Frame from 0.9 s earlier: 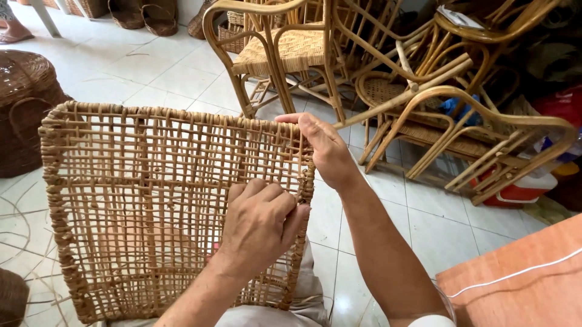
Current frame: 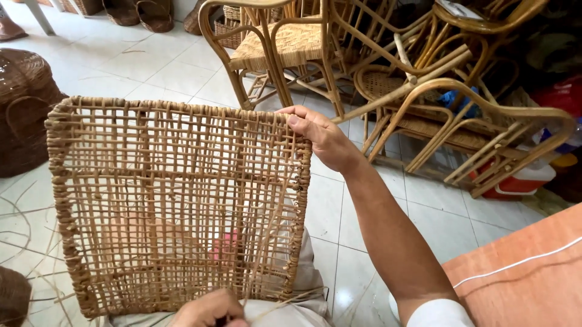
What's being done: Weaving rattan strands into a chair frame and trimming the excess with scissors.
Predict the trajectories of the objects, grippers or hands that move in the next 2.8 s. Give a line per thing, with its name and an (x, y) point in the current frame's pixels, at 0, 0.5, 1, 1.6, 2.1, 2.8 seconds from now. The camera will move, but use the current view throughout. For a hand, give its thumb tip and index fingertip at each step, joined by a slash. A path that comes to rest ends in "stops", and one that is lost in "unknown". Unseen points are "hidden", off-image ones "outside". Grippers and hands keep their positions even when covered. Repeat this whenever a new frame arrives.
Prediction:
thin rattan strand: (266, 241) (294, 248) (322, 217) (369, 165) (376, 173) (386, 184)
left hand: (244, 325)/outside outside (203, 210)/(215, 193) (161, 229)/(130, 209) (87, 231)/(60, 209) (286, 120)/(286, 121)
right hand: (289, 118)/(273, 122) (292, 113)/(273, 118) (289, 111)/(267, 114) (287, 113)/(269, 118) (286, 110)/(264, 114) (281, 140)/(281, 99)

